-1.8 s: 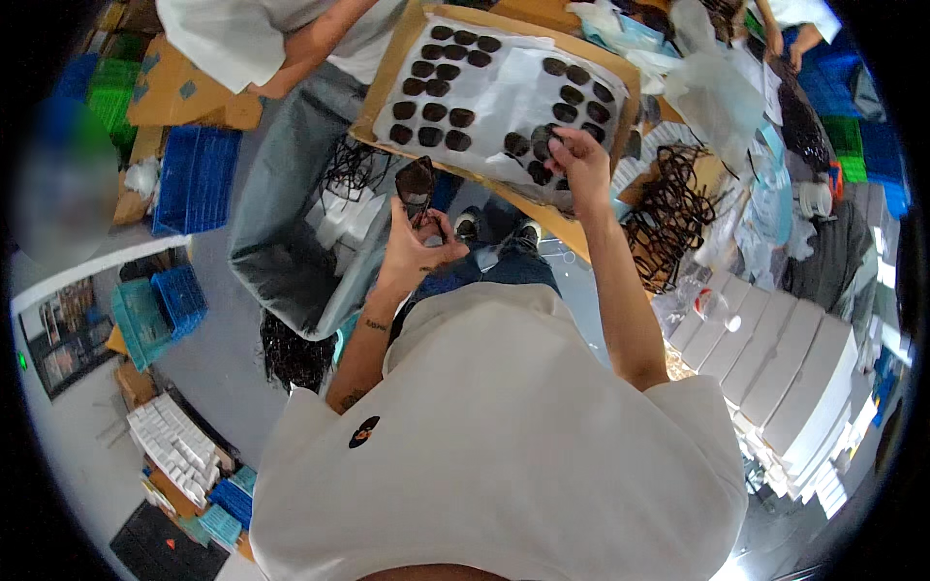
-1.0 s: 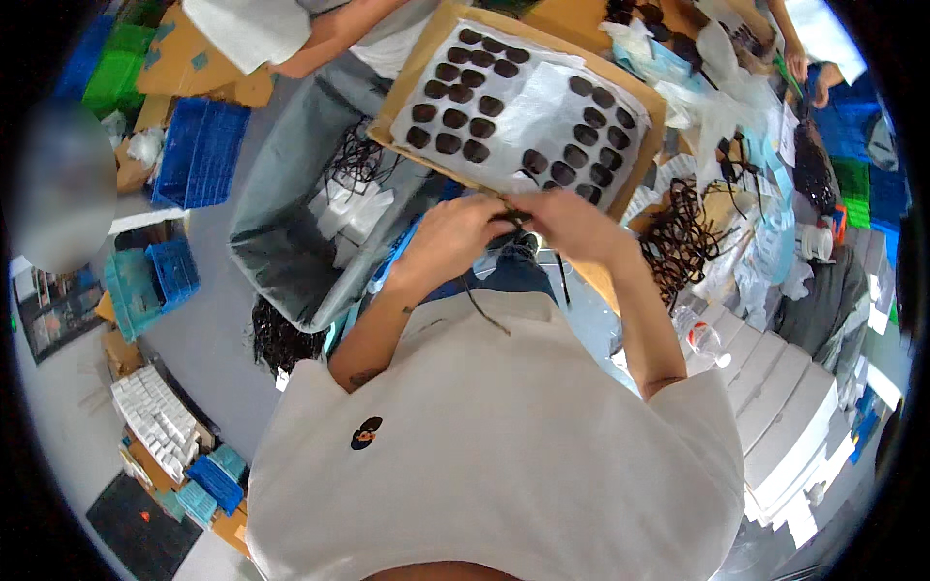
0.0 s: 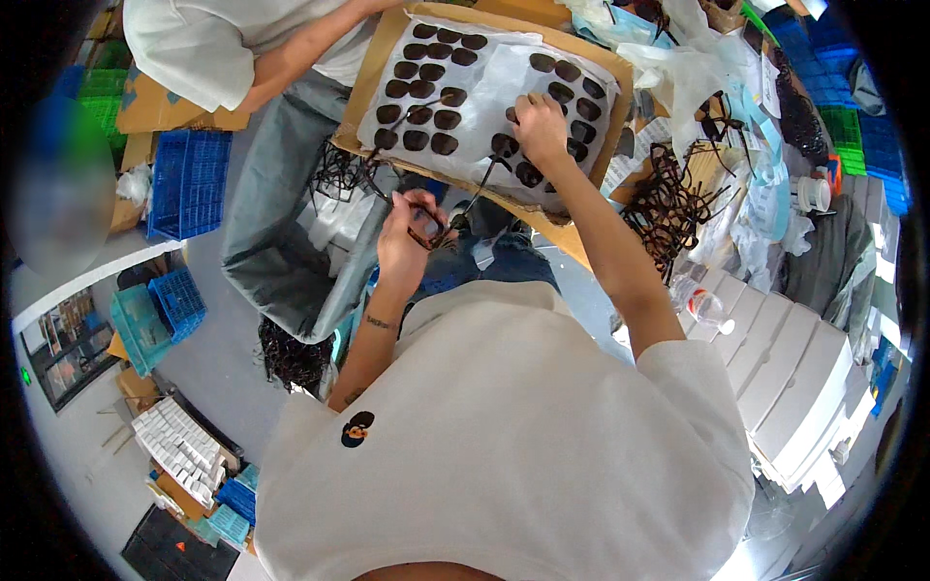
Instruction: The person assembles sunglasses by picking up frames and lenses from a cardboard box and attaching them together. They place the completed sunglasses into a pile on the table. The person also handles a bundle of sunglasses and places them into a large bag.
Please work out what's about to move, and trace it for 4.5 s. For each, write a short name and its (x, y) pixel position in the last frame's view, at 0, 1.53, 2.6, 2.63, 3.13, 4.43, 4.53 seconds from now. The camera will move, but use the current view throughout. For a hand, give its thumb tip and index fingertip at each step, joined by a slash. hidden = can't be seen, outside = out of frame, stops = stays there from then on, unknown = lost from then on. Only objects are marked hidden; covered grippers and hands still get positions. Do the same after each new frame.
tortoiseshell sunglasses frame: (414, 215) (695, 149) hidden hidden hidden hidden hidden
tortoiseshell sunglasses frame: hidden hidden hidden hidden (597, 204) (404, 224) (412, 208)
dark sunglass lens: hidden hidden hidden hidden (595, 188) (391, 201) (405, 187)
left hand: (397, 194)/(427, 203) (684, 197)/(688, 182) (690, 188)/(685, 184) (692, 174)/(685, 175) (610, 204)/(631, 199) (407, 219)/(418, 215) (411, 217)/(418, 212)
right hand: (515, 123)/(520, 112) (704, 121)/(711, 120) (826, 166)/(815, 155) (828, 169)/(814, 159) (586, 234)/(589, 197) (461, 75)/(471, 71) (462, 66)/(474, 63)

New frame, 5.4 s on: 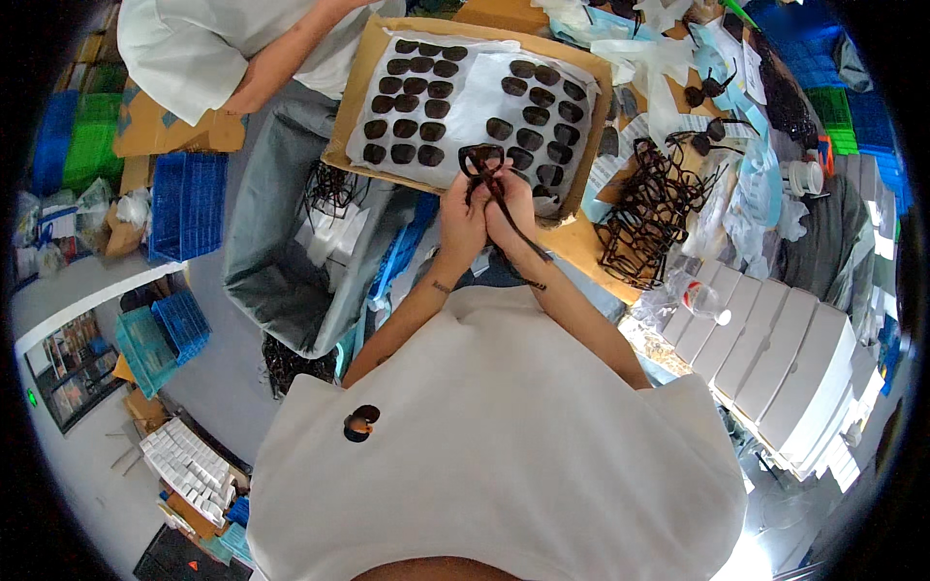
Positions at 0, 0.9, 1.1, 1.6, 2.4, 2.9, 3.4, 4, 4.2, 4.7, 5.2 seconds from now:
tortoiseshell sunglasses frame: (484, 171) (395, 210) (399, 194) (733, 170) hidden hidden hidden hidden hidden hidden hidden
bundle of empty glasses frames: (650, 215) (650, 215) (650, 215) (650, 215) (650, 215) (650, 215) (650, 215) (652, 213) (652, 215) (674, 233) (730, 185)
large translucent plastic sheet: (657, 80) (657, 80) (657, 80) (657, 80) (650, 73) (680, 44) (672, 107) stops
left hand: (488, 180)/(493, 167) (374, 206)/(405, 217) (381, 191)/(409, 202) (702, 161)/(715, 163) (626, 68)/(627, 36) (677, 30)/outside (600, 274)/(593, 290) (622, 248)/(619, 256) (638, 237)/(629, 234) (669, 258)/(646, 230) (740, 211)/(735, 151)
right hand: (482, 185)/(479, 174) (509, 116)/(512, 106) (517, 112)/(521, 90) (708, 233)/(731, 220) (683, 115)/(698, 109) (683, 54)/(688, 38) (663, 171)/(692, 173) (653, 193)/(648, 181) (653, 215)/(643, 203) (685, 226)/(660, 206) (741, 223)/(731, 177)

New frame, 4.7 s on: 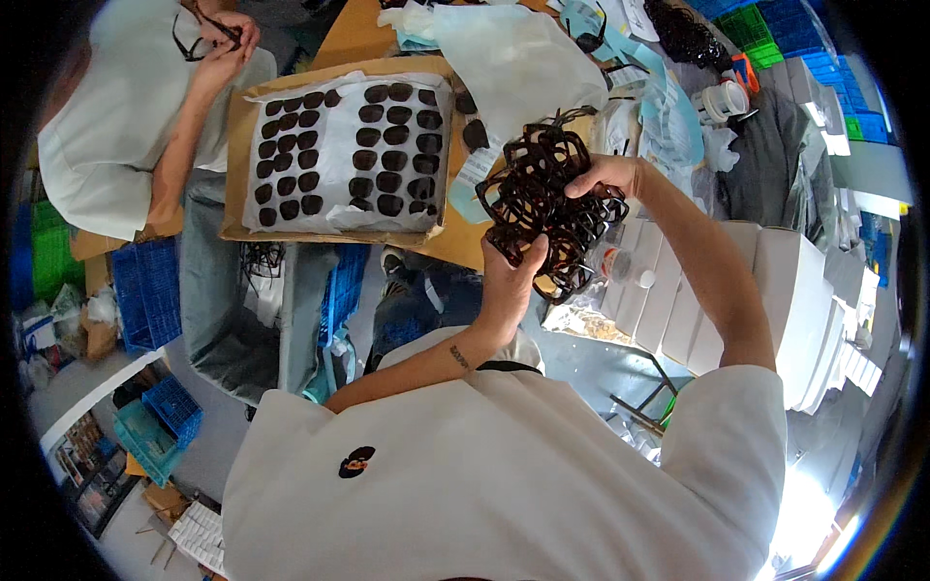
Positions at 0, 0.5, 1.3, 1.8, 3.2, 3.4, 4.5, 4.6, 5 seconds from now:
bundle of empty glasses frames: (552, 206) (577, 132) (327, 315) (293, 420) (289, 281) stops
white crumpled wrapping sheets: (267, 302) (267, 302) (267, 302) (267, 302) (267, 302) (267, 302) (278, 287) (277, 287) (263, 304)
left hand: (548, 236)/(524, 213) (563, 159)/(538, 92) (275, 358)/(269, 345) (281, 449)/(291, 445) (289, 324)/(288, 316) (272, 286)/(270, 284) (287, 280)/(274, 276) (280, 285)/(275, 279) (255, 289)/(251, 285)
right hand: (567, 195)/(541, 182) (607, 170)/(591, 124) (316, 359)/(311, 317) (277, 445)/(278, 435) (353, 299)/(356, 292) (391, 328)/(396, 322) (328, 305)/(319, 298) (327, 300)/(319, 292) (316, 294)/(313, 292)

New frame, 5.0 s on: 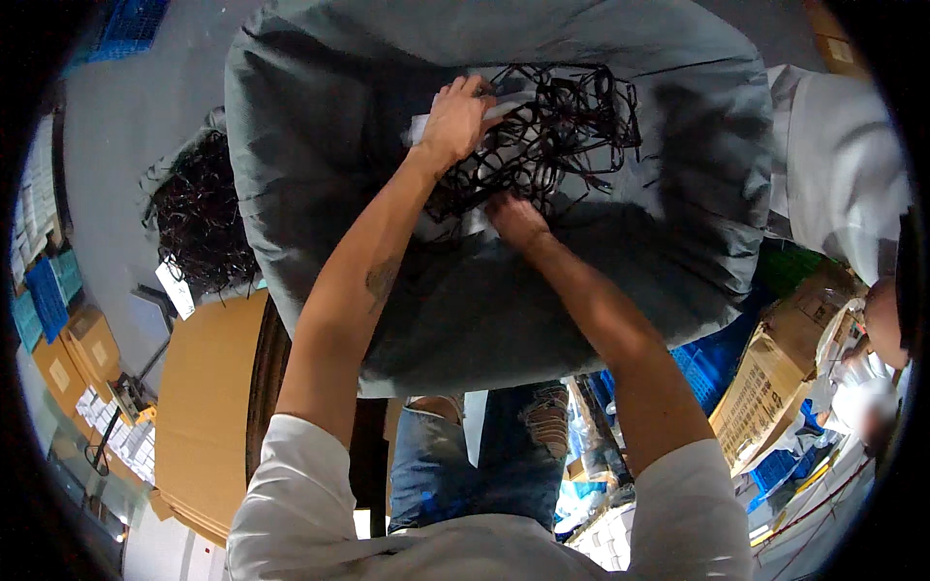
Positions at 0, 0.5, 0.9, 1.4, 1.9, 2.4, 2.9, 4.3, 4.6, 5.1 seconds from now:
tortoiseshell sunglasses frame: hidden hidden hidden hidden (746, 452) (746, 452) (746, 452) hidden (775, 461) (762, 516)
large translucent plastic sheet: (757, 462) (757, 462) (757, 462) (757, 462) (757, 462) (761, 445) (733, 461) stops
white crumpled wrapping sheets: (472, 145) (436, 219) (627, 477) (711, 516) (707, 503) (713, 485) stops
left hand: (495, 118)/(492, 100) (351, 161)/(353, 130) (595, 458)/(622, 415) (702, 557)/(713, 537) unknown
right hand: (494, 215)/(488, 203) (543, 284)/(537, 268) (638, 505)/(673, 477) (708, 519)/(716, 517) (717, 482)/(712, 484) (756, 432)/(768, 439) (733, 450)/(740, 444) (736, 422)/(739, 419) (775, 469)/(772, 469) (745, 516)/(750, 509)

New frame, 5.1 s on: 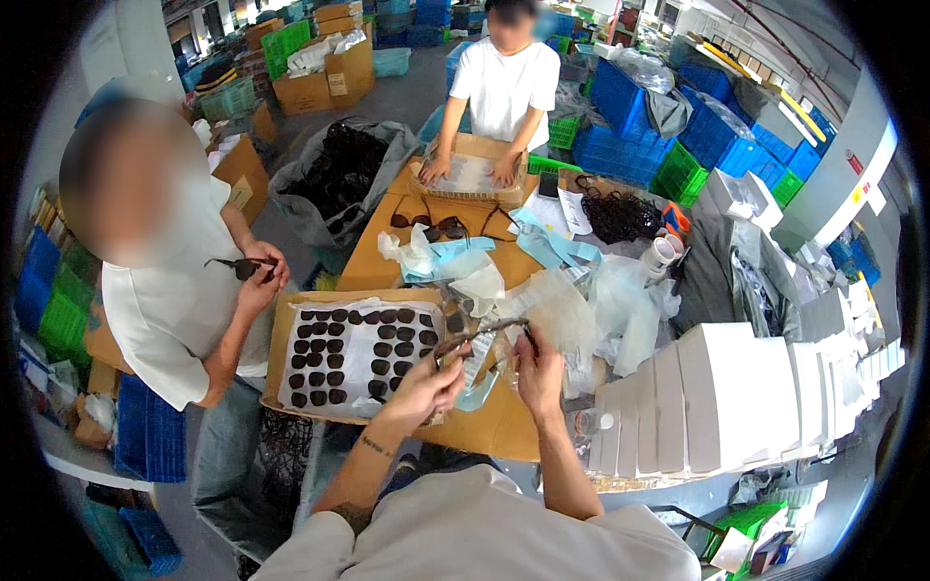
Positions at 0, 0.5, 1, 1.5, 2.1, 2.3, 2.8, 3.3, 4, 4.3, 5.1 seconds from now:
tortoiseshell sunglasses frame: (477, 337) (440, 398) (419, 414) (404, 391) (331, 453) (318, 453) (305, 462) (320, 427) (352, 438) (371, 423) (320, 414)
dark sunglass lens: hidden hidden hidden hidden (377, 348) (358, 346) stops
dark sunglass lens: hidden hidden hidden (393, 379) (325, 445) (314, 446) (300, 453) (322, 417) hidden hidden (416, 391)
left hand: (454, 358)/(466, 352) (411, 397)/(426, 383) (423, 419)/(426, 407) (407, 402)/(400, 384) (336, 456)/(340, 450) (323, 458)/(328, 453) (308, 466)/(314, 463) (327, 433)/(333, 432) (360, 441)/(356, 436) (367, 428)/(373, 406) (330, 420)/(341, 417)
right hand: (523, 339)/(520, 331) (456, 411)/(457, 398) (419, 430)/(413, 404) (425, 417)/(424, 395) (390, 357)/(389, 353) (367, 340)/(368, 339) (361, 354)/(364, 339) (386, 353)/(387, 341) (378, 438)/(367, 425) (392, 437)/(378, 428) (400, 399)/(399, 387)

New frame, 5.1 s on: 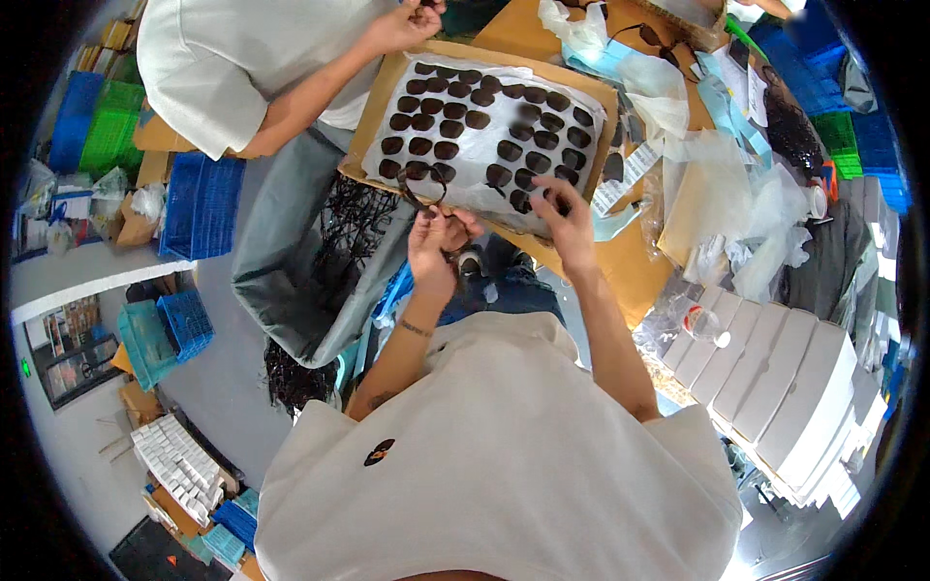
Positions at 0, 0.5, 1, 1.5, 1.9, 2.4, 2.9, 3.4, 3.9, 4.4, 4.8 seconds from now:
tortoiseshell sunglasses frame: (433, 203) (414, 246) (401, 243) (400, 241) (401, 235) (392, 234) (464, 250) (630, 282) (660, 264) stops
brown sunglasses with dark lenses: (657, 44) (657, 44) (657, 44) (657, 44) (657, 44) (657, 44) (657, 44) (657, 44) (657, 44) (682, 32) (599, 139)
dark sunglass lens: (554, 200) (512, 147) (515, 153) (523, 133) (517, 131) (501, 126) stops
left hand: (437, 211)/(451, 209) (431, 247)/(431, 252) (411, 239)/(415, 243) (409, 241)/(413, 245) (409, 236)/(415, 238) (402, 235)/(410, 243) (482, 266)/(472, 258) (559, 300)/(580, 275) (595, 282)/(599, 268) (583, 226)/(582, 217) (602, 154)/(608, 136)
right hand: (532, 203)/(533, 187) (501, 160)/(511, 147) (515, 156)/(522, 144) (517, 141)/(523, 125) (514, 133)/(515, 121) (502, 125)/(508, 118) (524, 226)/(512, 187) (632, 314)/(638, 296) (665, 79)/(667, 69) (686, 54)/(686, 56) (584, 178)/(606, 139)

